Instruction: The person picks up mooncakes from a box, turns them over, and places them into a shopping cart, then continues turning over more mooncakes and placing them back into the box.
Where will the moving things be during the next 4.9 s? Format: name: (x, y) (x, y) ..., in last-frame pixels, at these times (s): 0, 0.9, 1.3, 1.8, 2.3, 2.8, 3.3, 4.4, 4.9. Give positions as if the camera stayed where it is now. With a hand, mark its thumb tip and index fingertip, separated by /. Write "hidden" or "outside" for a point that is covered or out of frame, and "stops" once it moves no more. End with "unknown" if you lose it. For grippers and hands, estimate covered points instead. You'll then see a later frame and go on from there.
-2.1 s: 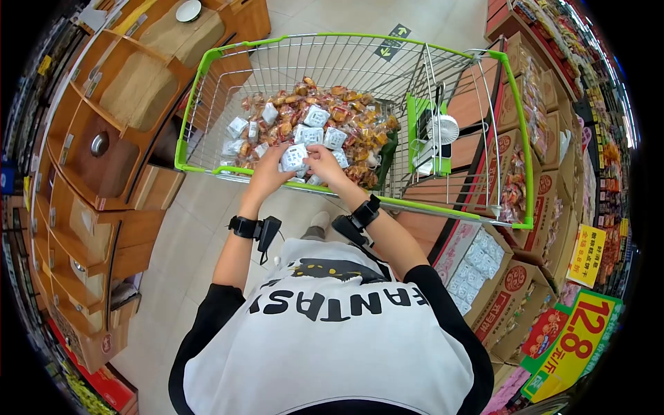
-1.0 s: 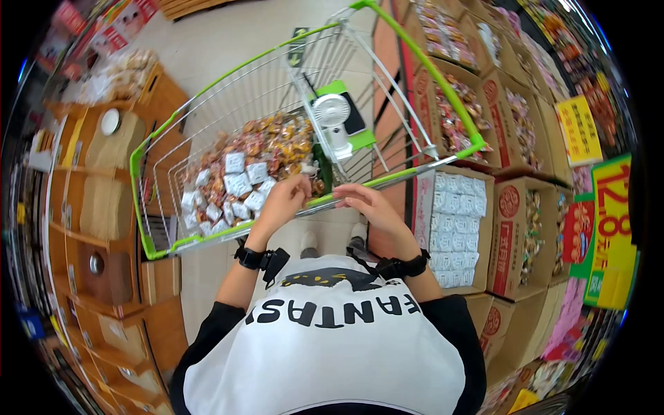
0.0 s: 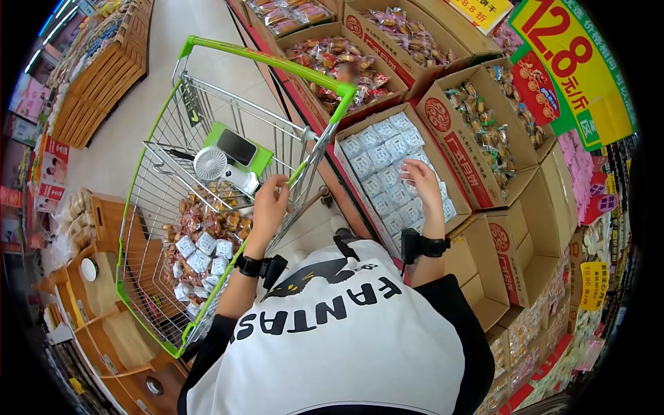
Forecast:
white wrapped mooncake: (380, 157) (380, 157) (380, 157) (378, 156) (379, 155) (384, 150) (341, 176) (320, 199) (318, 183)
left hand: (287, 186)/(288, 179) (292, 184)/(287, 183) (291, 189)/(289, 187) (292, 193)/(290, 190) (292, 194)/(289, 191) (283, 189)/(280, 174) (328, 188)/(323, 162) (311, 208)/(307, 185) (309, 194)/(304, 172)
right hand: (409, 164)/(404, 159) (385, 160)/(381, 163) (385, 160)/(382, 162) (382, 156)/(381, 163) (382, 153)/(383, 157) (395, 150)/(394, 152) (355, 176)/(354, 157) (548, 109)/(537, 85) (387, 151)/(386, 154)

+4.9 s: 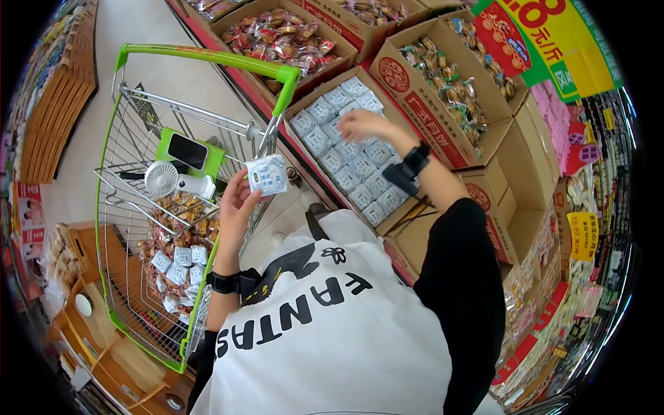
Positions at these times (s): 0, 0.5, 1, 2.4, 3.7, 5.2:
white wrapped mooncake: (267, 175) (262, 182) (262, 181) (243, 186) (189, 249) (159, 318)
white wrapped mooncake: hidden (334, 130) (333, 130) (263, 198) (201, 264) hidden
left hand: (258, 190)/(250, 166) (253, 196)/(244, 173) (252, 196)/(243, 173) (236, 208)/(225, 179) (195, 275)/(191, 245) (158, 335)/(158, 327)
right hand: (341, 124)/(340, 127) (316, 138)/(321, 131) (316, 142)/(323, 133) (277, 205)/(262, 174) (206, 264)/(193, 240) (177, 315)/(163, 304)

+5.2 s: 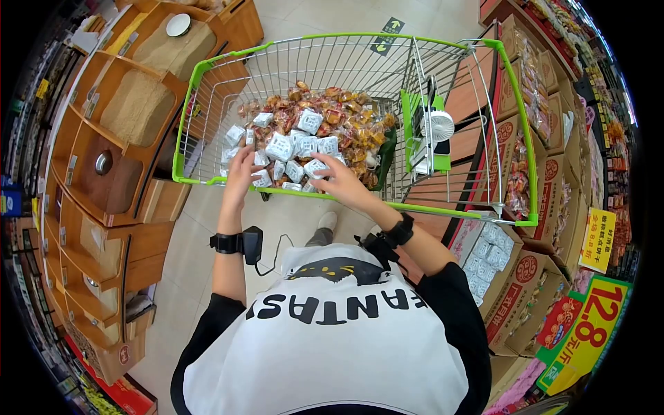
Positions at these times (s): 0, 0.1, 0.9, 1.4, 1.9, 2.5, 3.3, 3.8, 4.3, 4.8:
left hand: (252, 151)/(257, 146) (254, 157)/(258, 152) (388, 179)/(394, 180) (458, 217)/(459, 220) (485, 241)/(485, 246) (488, 247)/(486, 252) stops
right hand: (314, 180)/(313, 154) (327, 187)/(323, 165) (415, 222)/(408, 209) (461, 244)/(457, 234) (490, 261)/(488, 255) (496, 270)/(495, 269) (501, 265)/(496, 263) (499, 256)/(495, 259) (506, 256)/(497, 268) (505, 261)/(498, 266)

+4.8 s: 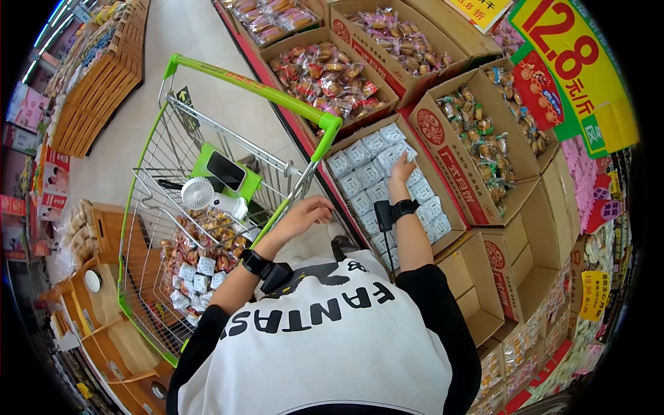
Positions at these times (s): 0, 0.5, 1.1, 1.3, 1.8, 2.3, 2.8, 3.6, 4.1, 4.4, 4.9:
white wrapped mooncake: (404, 153) (386, 141) (344, 158) (349, 162) (322, 193) (307, 212) (290, 220) (235, 261) (198, 295) (191, 311) (193, 321)
white wrapped mooncake: (389, 161) (378, 178) (311, 203) (297, 200) (290, 202) (293, 201) (279, 205) (227, 252) (192, 288) (185, 305) (189, 317)
left hand: (326, 208)/(332, 208) (337, 204)/(342, 190) (311, 204)/(314, 183) (288, 195)/(295, 181) (281, 193)/(291, 181) (291, 213)/(291, 183) (296, 239)/(277, 185) (237, 270)/(221, 242) (202, 301)/(187, 279) (190, 311)/(179, 296) (187, 324)/(186, 317)
right hand: (407, 147)/(412, 155) (394, 147)/(391, 139) (350, 163)/(356, 145) (353, 166)/(356, 145) (328, 207)/(332, 168) (316, 217)/(316, 188) (303, 225)/(308, 200) (249, 268)/(249, 248) (211, 298)/(209, 281) (195, 309)/(195, 296) (185, 316)/(189, 307)

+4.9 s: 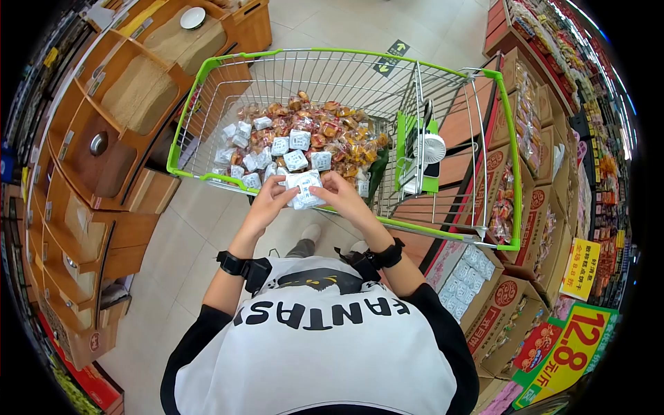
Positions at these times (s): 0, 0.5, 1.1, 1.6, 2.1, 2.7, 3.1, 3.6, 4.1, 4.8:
white wrapped mooncake: (305, 194) (261, 141) hidden hidden hidden hidden hidden hidden hidden hidden
white wrapped mooncake: (302, 185) (256, 134) hidden hidden hidden hidden hidden hidden hidden hidden
left hand: (294, 187)/(289, 177) (242, 147)/(245, 137) (293, 179)/(302, 175) (373, 208)/(379, 208) (435, 241)/(437, 242) (458, 261)/(459, 262) (459, 257)/(460, 259) (462, 255)/(462, 256) (457, 252)/(458, 254) (454, 251)/(455, 252)
right hand: (313, 185)/(319, 183) (282, 149)/(284, 132) (331, 189)/(325, 180) (390, 219)/(384, 210) (444, 249)/(440, 240) (474, 278)/(473, 271) (478, 271)/(476, 266) (474, 261)/(468, 258) (474, 262)/(467, 258) (473, 256)/(469, 254)

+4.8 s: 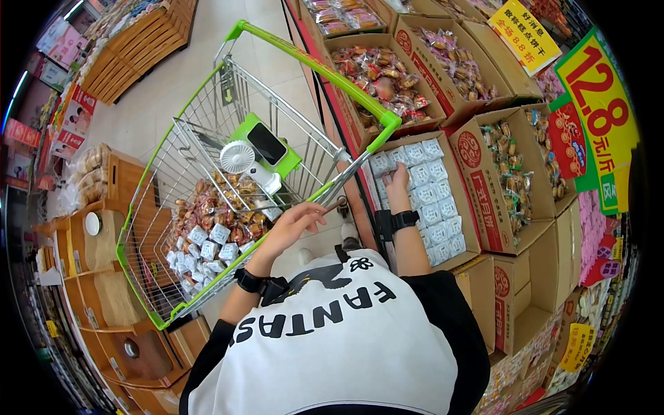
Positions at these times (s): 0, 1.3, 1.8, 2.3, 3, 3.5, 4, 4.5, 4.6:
white wrapped mooncake: (396, 158) (398, 157) (398, 157) (399, 157) (430, 165) (330, 175) (309, 176) (266, 192) (261, 194)
white wrapped mooncake: hidden hidden hidden hidden (409, 178) (325, 214) (288, 227) (250, 218) (248, 216)
right hand: (397, 159)/(395, 160) (387, 156)/(396, 157) (395, 147)/(401, 164) (397, 149)/(403, 164) (433, 164)/(429, 160) (332, 183)/(340, 168) (306, 186)/(313, 172) (275, 203)/(272, 183) (271, 205)/(267, 186)

